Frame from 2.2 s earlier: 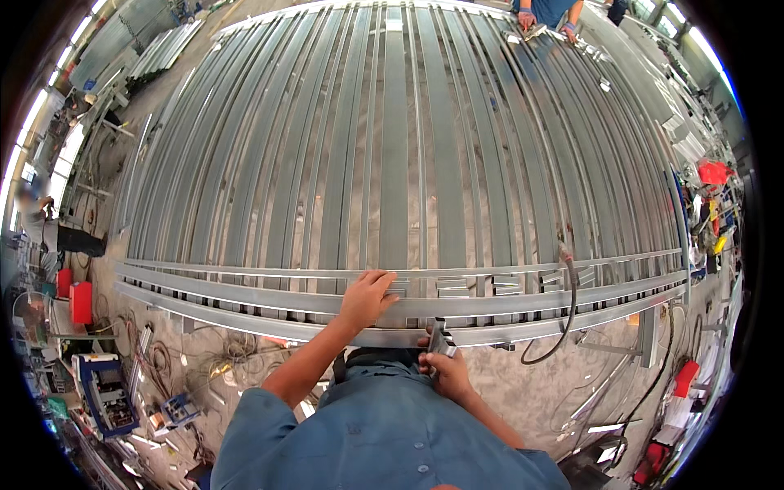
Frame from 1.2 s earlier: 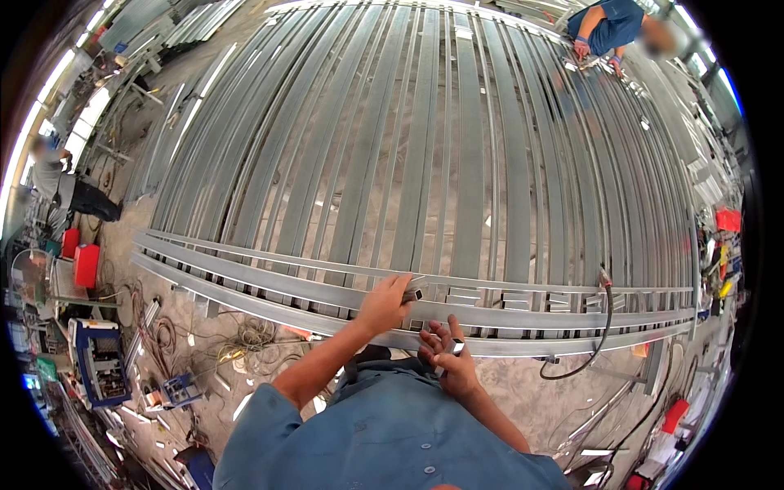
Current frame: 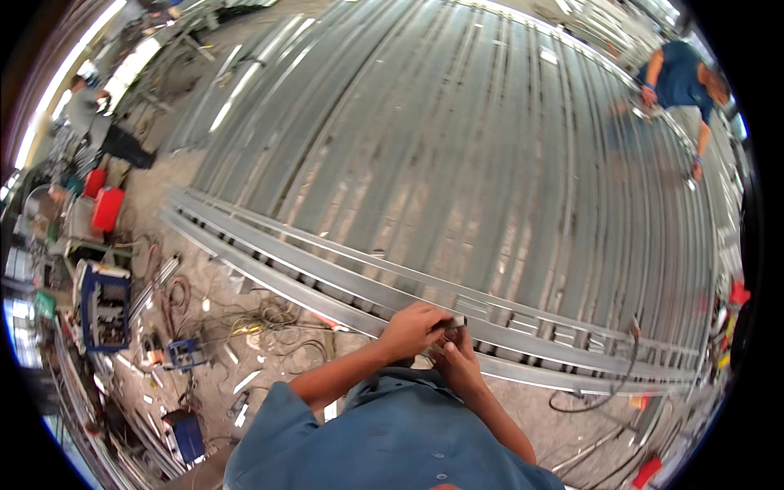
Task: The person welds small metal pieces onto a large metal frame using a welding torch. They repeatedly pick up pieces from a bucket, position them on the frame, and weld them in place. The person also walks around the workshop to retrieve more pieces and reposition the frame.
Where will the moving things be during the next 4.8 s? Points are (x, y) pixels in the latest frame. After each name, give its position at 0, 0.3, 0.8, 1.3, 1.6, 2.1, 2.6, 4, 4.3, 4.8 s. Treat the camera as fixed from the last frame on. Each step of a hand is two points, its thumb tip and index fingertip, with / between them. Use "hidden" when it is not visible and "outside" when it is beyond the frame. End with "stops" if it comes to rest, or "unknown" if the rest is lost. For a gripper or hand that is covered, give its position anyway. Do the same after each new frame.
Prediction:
short metal tube piece: (452, 323) (414, 289) hidden hidden hidden hidden hidden hidden hidden hidden
handful of short metal tube pieces: hidden hidden hidden (371, 257) (371, 257) (378, 250) (406, 233) (405, 199) (390, 257) (347, 312)
left hand: (438, 329)/(446, 316) (405, 293)/(410, 289) (376, 350)/(377, 347) (395, 399)/(393, 396) (360, 395)/(356, 392) (336, 379)/(331, 376) (337, 374)/(331, 371) (340, 354)/(333, 353) (344, 355)/(333, 350) (334, 375)/(322, 370)
right hand: (448, 343)/(450, 323) (437, 358)/(443, 337) (418, 381)/(415, 376) (389, 353)/(399, 360) (379, 302)/(383, 297) (383, 252)/(378, 241) (408, 235)/(411, 224) (405, 201)/(405, 196) (393, 253)/(389, 247) (347, 307)/(339, 304)

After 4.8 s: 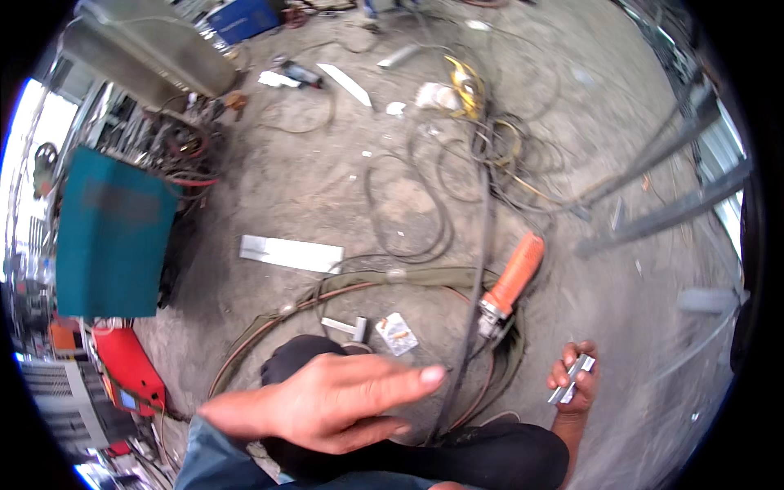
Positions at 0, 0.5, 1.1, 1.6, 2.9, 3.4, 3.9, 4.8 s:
handful of short metal tube pieces: (571, 379) (572, 314) hidden hidden hidden hidden hidden hidden
right hand: (580, 375)/(582, 343) (575, 296)/(567, 265) (297, 424)/(300, 397) unknown

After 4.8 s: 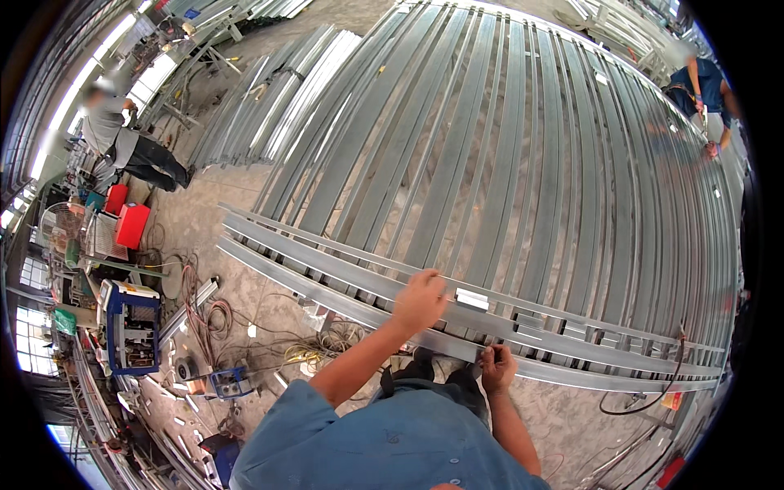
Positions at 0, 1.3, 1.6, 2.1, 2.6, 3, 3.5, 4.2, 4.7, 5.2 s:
left hand: (442, 296)/(440, 286) (341, 250)/(341, 238) (491, 369)/(487, 371) outside/(492, 486) outside outside outside (663, 461)/(661, 458) unknown
right hand: (487, 348)/(488, 350) (475, 349)/(479, 347) (474, 350)/(476, 354) (483, 465)/(472, 463) (474, 474)/(467, 468) (500, 483)/(493, 480) (543, 486)/(538, 484) (610, 489)/(604, 489) (651, 478)/(645, 479) unknown

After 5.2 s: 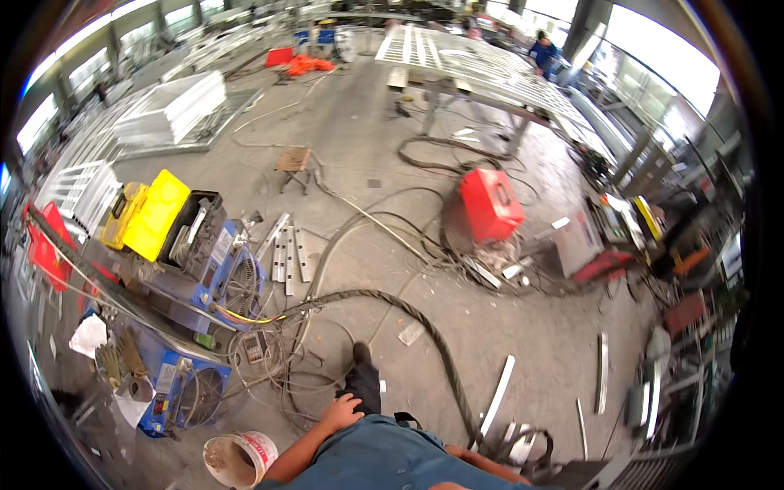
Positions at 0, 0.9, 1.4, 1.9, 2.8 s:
left hand: (361, 412)/(357, 396) (311, 221)/(307, 226) (304, 176)/(304, 179) (302, 88)/(299, 91) (322, 57)/(319, 59)
right hand: (441, 445)/(442, 444) (404, 219)/(403, 219) (373, 157)/(374, 160) (356, 123)/(359, 125) (366, 59)/(366, 60)

